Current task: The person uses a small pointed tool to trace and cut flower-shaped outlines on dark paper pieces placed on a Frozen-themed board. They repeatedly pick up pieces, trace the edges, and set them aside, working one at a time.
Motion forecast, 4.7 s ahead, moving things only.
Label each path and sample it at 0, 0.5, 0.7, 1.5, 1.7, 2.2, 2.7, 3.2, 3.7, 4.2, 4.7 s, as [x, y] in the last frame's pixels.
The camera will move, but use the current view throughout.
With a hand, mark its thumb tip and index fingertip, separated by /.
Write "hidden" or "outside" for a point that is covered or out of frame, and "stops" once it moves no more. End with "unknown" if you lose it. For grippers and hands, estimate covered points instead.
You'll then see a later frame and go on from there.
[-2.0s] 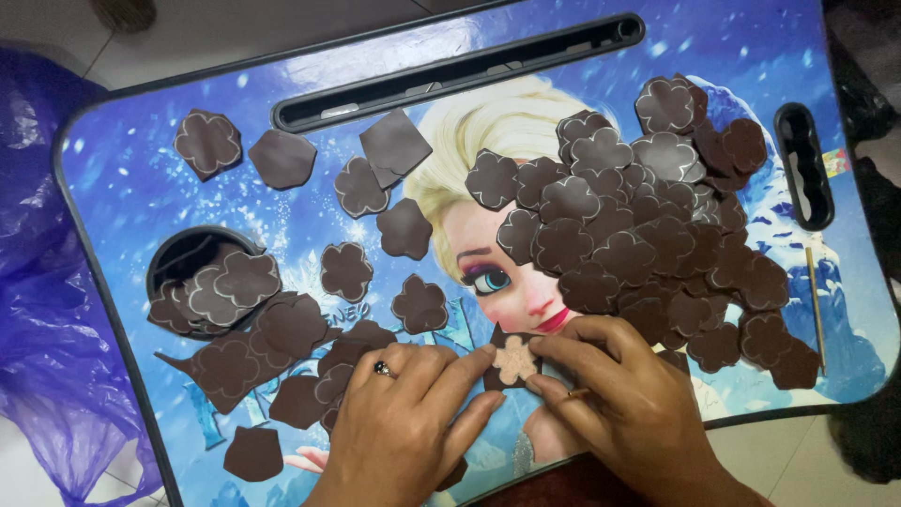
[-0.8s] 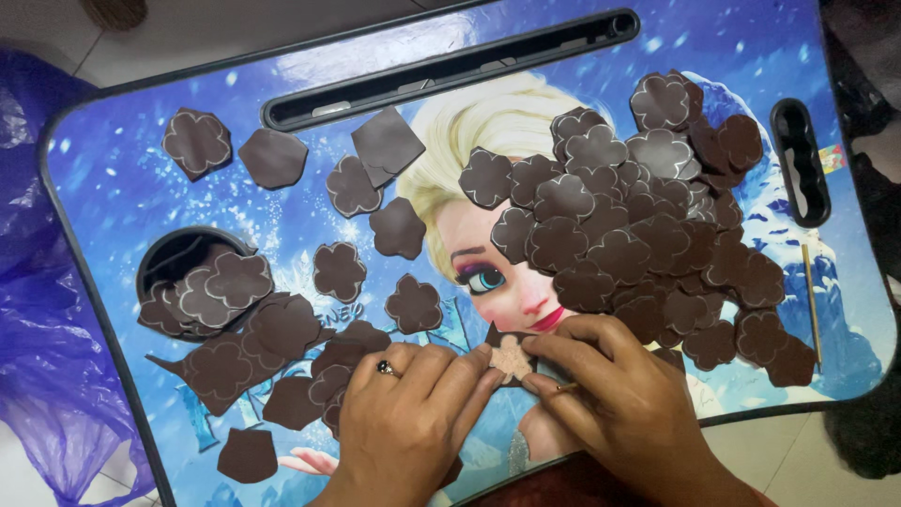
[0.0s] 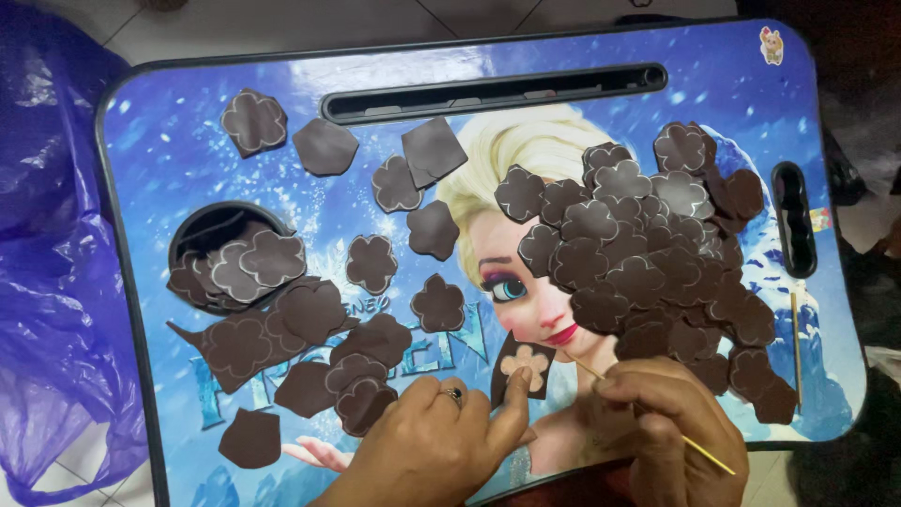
thin wooden tracing stick: [650, 415] [592, 416] [575, 405] [557, 391] [557, 401] [567, 387] [573, 381] [580, 373] [586, 374] [590, 372] [597, 382]
left hand: [525, 441]/[515, 374] [508, 427]/[509, 377] [508, 423]/[503, 393] [506, 426]/[501, 395] [509, 428]/[497, 407] [510, 429]/[516, 386] [521, 419]/[502, 381] [502, 407]/[512, 369] [503, 405]/[517, 358] [517, 409]/[517, 357] [533, 434]/[531, 357]
right hand: [653, 410]/[617, 386] [566, 404]/[556, 389] [549, 395]/[544, 384] [533, 381]/[529, 373] [533, 390]/[531, 381] [539, 374]/[534, 365] [546, 367]/[541, 361] [556, 359]/[549, 352] [566, 362]/[563, 358] [567, 358]/[566, 355] [573, 368]/[571, 361]

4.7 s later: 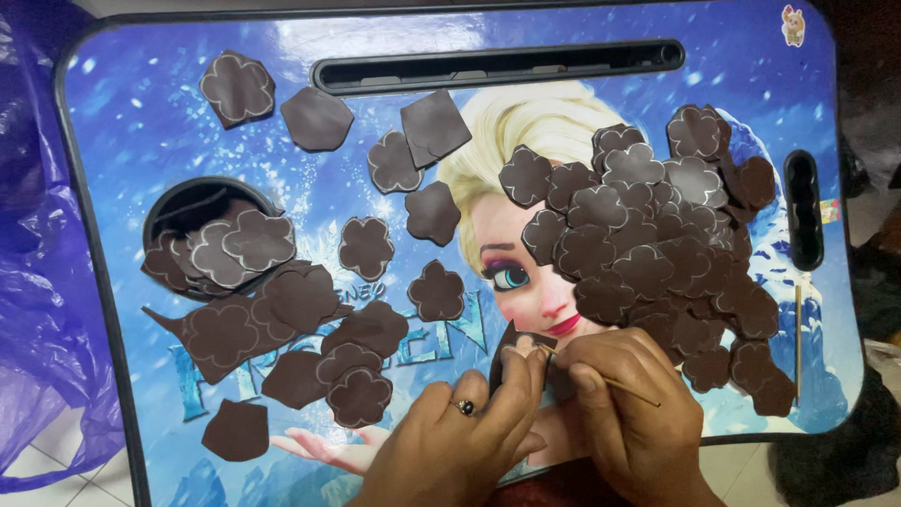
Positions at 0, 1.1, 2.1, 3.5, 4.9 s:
thin wooden tracing stick: [600, 376] [603, 397] [594, 412] [608, 417] [561, 408]
left hand: [530, 427]/[531, 349] [496, 407]/[537, 351] [495, 405]/[537, 354] [492, 421]/[516, 362] [514, 430]/[494, 433]
right hand: [575, 361]/[573, 355] [577, 379]/[576, 376] [568, 399]/[567, 391] [582, 401]/[574, 390] [534, 396]/[530, 388]

